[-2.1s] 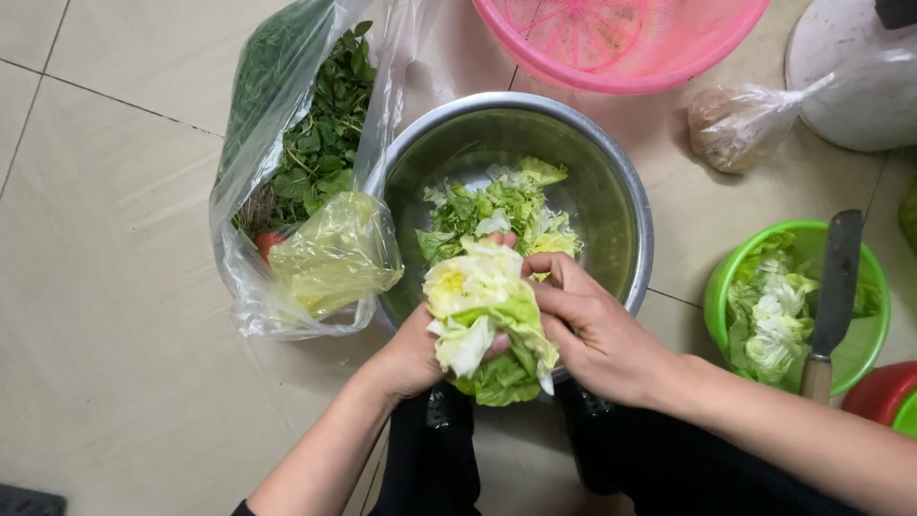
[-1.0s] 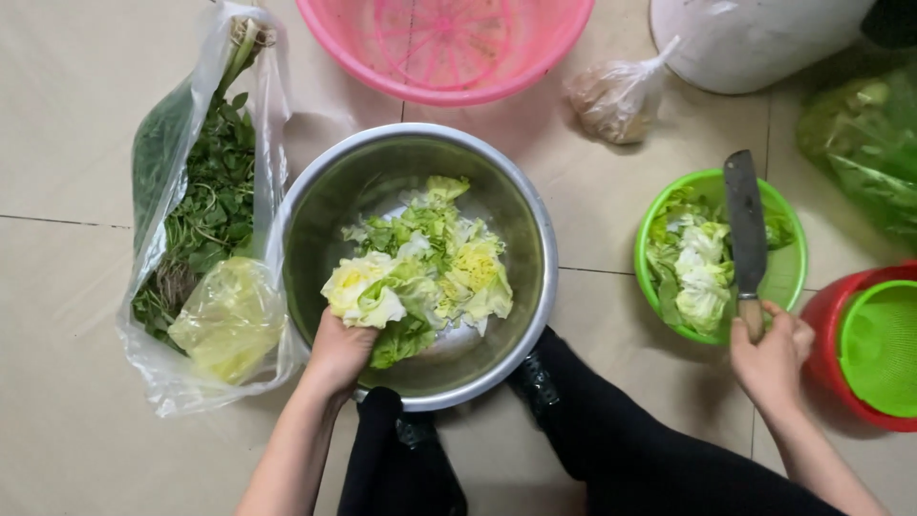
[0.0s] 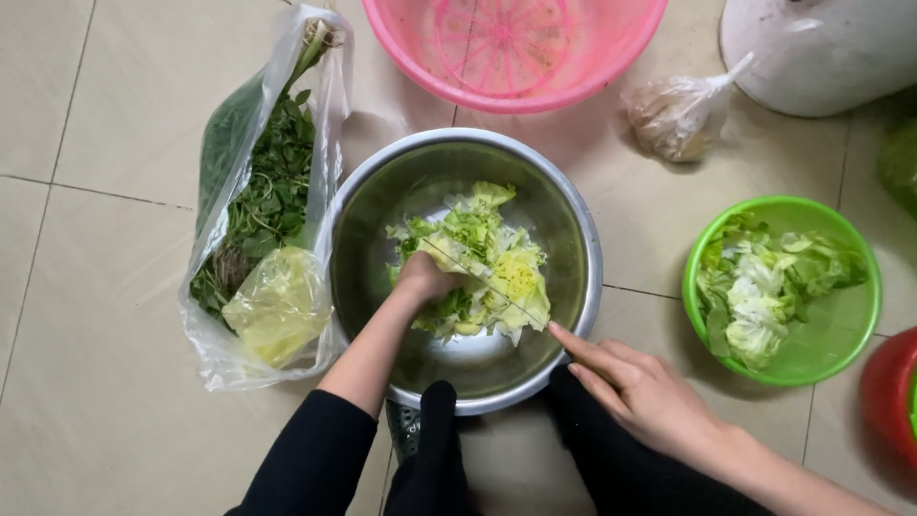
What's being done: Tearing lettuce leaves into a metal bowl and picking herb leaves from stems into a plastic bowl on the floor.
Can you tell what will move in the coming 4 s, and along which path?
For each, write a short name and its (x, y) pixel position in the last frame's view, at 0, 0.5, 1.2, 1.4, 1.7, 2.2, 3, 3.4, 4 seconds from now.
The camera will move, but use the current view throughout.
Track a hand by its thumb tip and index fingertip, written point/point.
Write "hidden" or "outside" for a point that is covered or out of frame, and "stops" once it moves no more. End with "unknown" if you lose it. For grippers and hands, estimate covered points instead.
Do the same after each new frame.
kitchen knife with wooden handle: (524, 311) (503, 305) (519, 322) (538, 321) (556, 301) (512, 298) (509, 294) (486, 281) (504, 296)
bunch of whole lettuce leaves: (447, 262) (441, 270) (447, 297) (401, 291) (427, 241) (446, 243) (454, 251) stops
left hand: (463, 284)/(441, 288) (464, 292)/(450, 277) (457, 317)/(442, 299) (413, 306)/(402, 286) (443, 262)/(425, 237) (477, 270)/(440, 245) (447, 285)/(436, 257) (464, 286)/(442, 255) (470, 294)/(444, 253)
right hand: (577, 371)/(551, 325) (550, 352)/(524, 315) (554, 365)/(529, 327) (575, 376)/(550, 331) (603, 375)/(587, 313) (563, 367)/(539, 318) (555, 355)/(535, 310) (526, 331)/(505, 292) (546, 346)/(527, 306)

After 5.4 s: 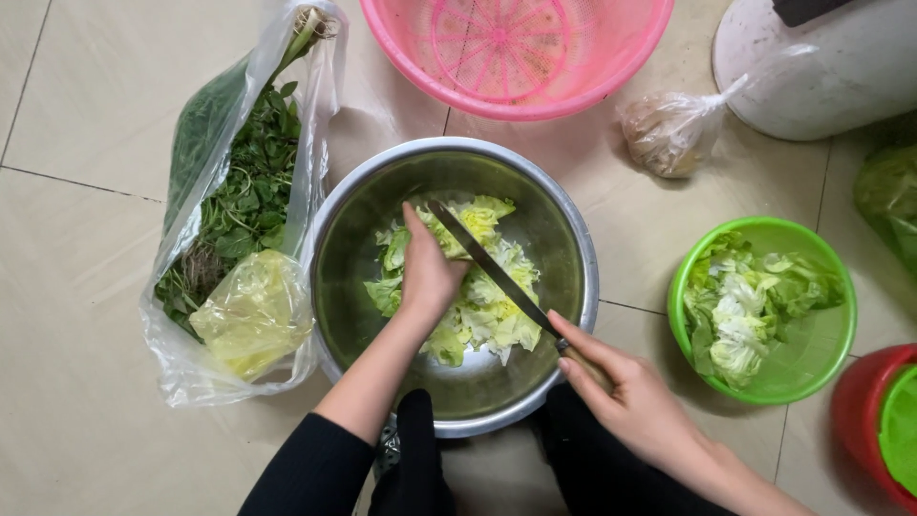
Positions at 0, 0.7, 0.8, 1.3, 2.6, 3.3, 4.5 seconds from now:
kitchen knife with wooden handle: (519, 297) (519, 319) (516, 318) (511, 305) (516, 303) (556, 290) (585, 289)
left hand: (466, 268)/(402, 202) (438, 290)/(437, 272) (440, 292)/(439, 277) (473, 304)/(470, 297) (435, 257)/(427, 259) (435, 311)/(395, 263) (435, 319)/(420, 259)
right hand: (564, 372)/(549, 315) (561, 381)/(540, 332) (558, 377)/(538, 329) (549, 361)/(531, 317) (573, 374)/(552, 319) (603, 374)/(598, 310) (540, 287)/(531, 259)

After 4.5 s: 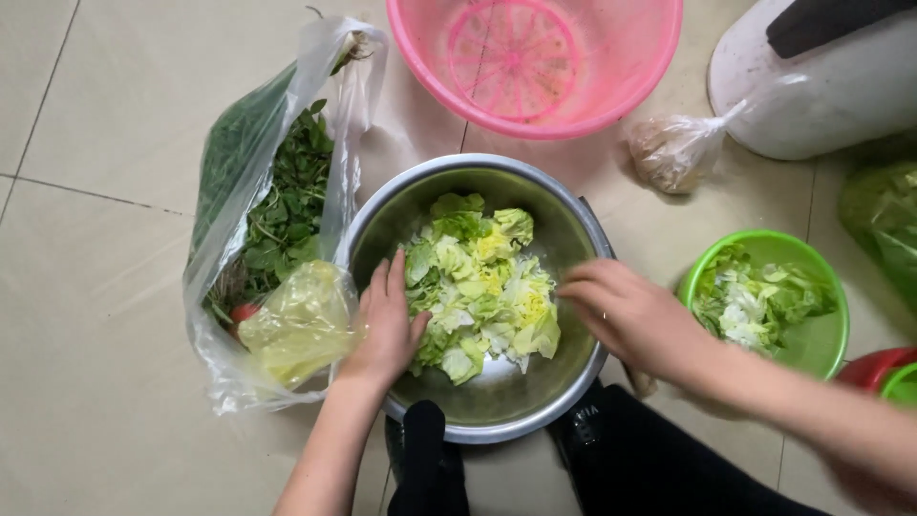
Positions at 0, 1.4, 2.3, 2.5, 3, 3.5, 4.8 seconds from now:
pile of chopped lettuce: (480, 287) (432, 287) (437, 283) (432, 285) (439, 286) (461, 302) (451, 289)
left hand: (433, 329)/(419, 271) (425, 315)/(425, 286) (424, 315)/(402, 266) (449, 309)/(443, 288) (400, 295)/(389, 279) (463, 327)/(449, 300) (409, 318)/(402, 258)
right hand: (530, 300)/(521, 273) (465, 286)/(464, 261) (479, 299)/(459, 281) (464, 310)/(455, 305) (489, 248)/(495, 268) (486, 323)/(503, 294) (498, 297)/(492, 270)

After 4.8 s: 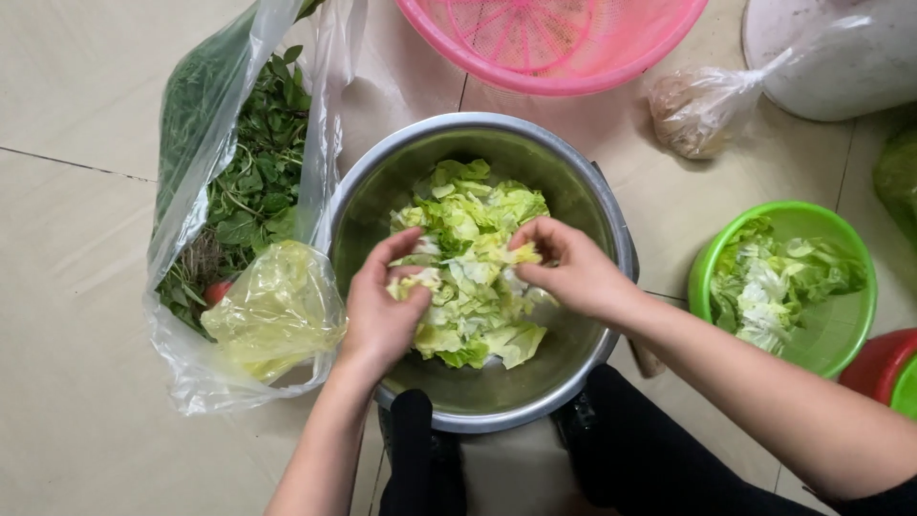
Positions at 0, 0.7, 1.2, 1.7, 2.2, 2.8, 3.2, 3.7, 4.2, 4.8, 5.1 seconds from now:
left hand: (423, 296)/(417, 229) (444, 263)/(419, 224) (429, 283)/(429, 250) (404, 280)/(383, 237) (451, 281)/(431, 240) (459, 280)/(447, 234) (456, 262)/(447, 248) (446, 263)/(439, 233) (440, 306)/(388, 250) (458, 284)/(429, 253) (442, 281)/(416, 247)
right hand: (522, 276)/(517, 246) (480, 259)/(490, 218) (544, 231)/(524, 163) (507, 236)/(539, 181) (494, 243)/(490, 231) (482, 271)/(480, 233) (465, 272)/(463, 228) (499, 209)/(498, 180) (498, 265)/(522, 187) (510, 236)/(512, 233) (527, 198)/(522, 176)

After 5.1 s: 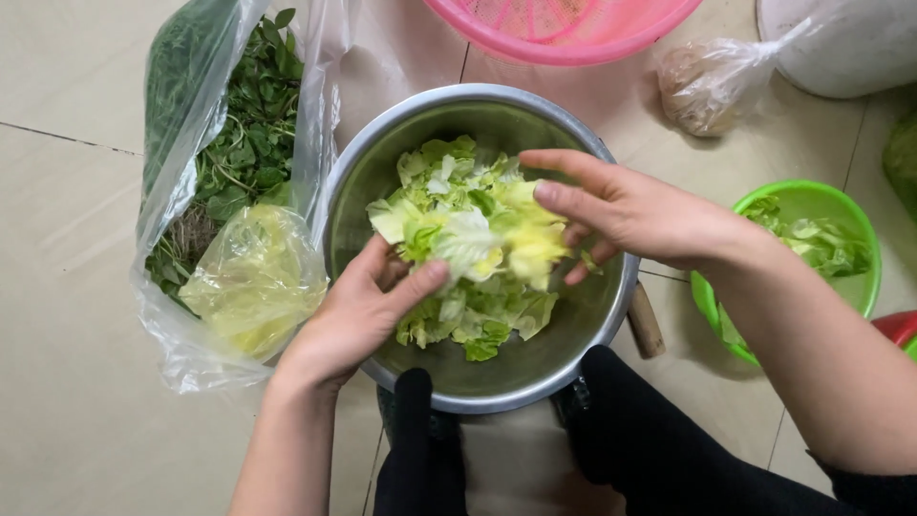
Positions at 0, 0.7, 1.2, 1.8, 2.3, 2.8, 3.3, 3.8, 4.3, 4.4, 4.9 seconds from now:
pile of chopped lettuce: (468, 251) (463, 243) (467, 236) stops
left hand: (451, 264)/(422, 229) (492, 291)/(451, 272) (473, 276)/(446, 274) (469, 272)/(466, 228) (483, 276)/(470, 242) (451, 261)/(454, 244) (419, 249)/(412, 230) (456, 267)/(439, 233) (458, 252)/(433, 245) (462, 250)/(446, 237) (484, 277)/(471, 251)
right hand: (543, 182)/(534, 161) (493, 280)/(506, 240) (521, 261)/(540, 227) (522, 269)/(503, 203) (522, 269)/(517, 177) (558, 213)/(550, 179) (599, 185)/(584, 150) (534, 220)/(528, 191) (490, 262)/(519, 259) (492, 265)/(510, 263) (519, 250)/(521, 252)

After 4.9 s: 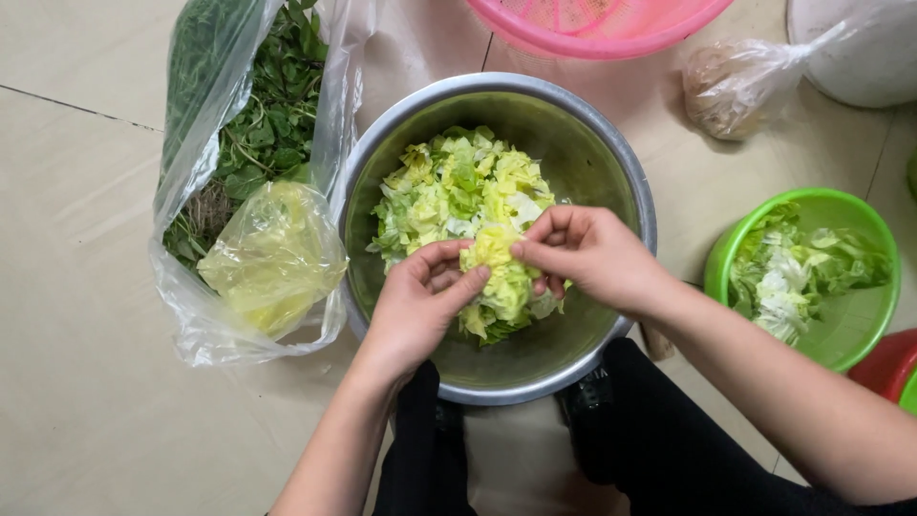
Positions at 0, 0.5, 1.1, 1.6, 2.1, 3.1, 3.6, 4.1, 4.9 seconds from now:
pile of chopped lettuce: (470, 232) (465, 231) (470, 231) (469, 234) (467, 233) (483, 236) (488, 251) (483, 247) (483, 260)
small yellow plastic bag: (272, 257) (272, 257) (272, 257) (272, 257) (272, 257) (272, 257) (272, 257) (272, 257) (84, 296)
left hand: (487, 278)/(474, 252) (456, 254)/(470, 230) (456, 258)/(444, 229) (422, 258)/(425, 221) (436, 272)/(423, 211) (465, 276)/(442, 194) (390, 285)/(415, 238) (442, 324)/(453, 263) (328, 287)/(259, 217)
right hand: (523, 251)/(525, 253) (518, 245)/(513, 236) (554, 190)/(542, 193) (566, 191)/(555, 201) (547, 225)/(540, 217) (546, 238)/(523, 187) (580, 219)/(558, 208) (515, 307)/(506, 241) (534, 292)/(503, 279)

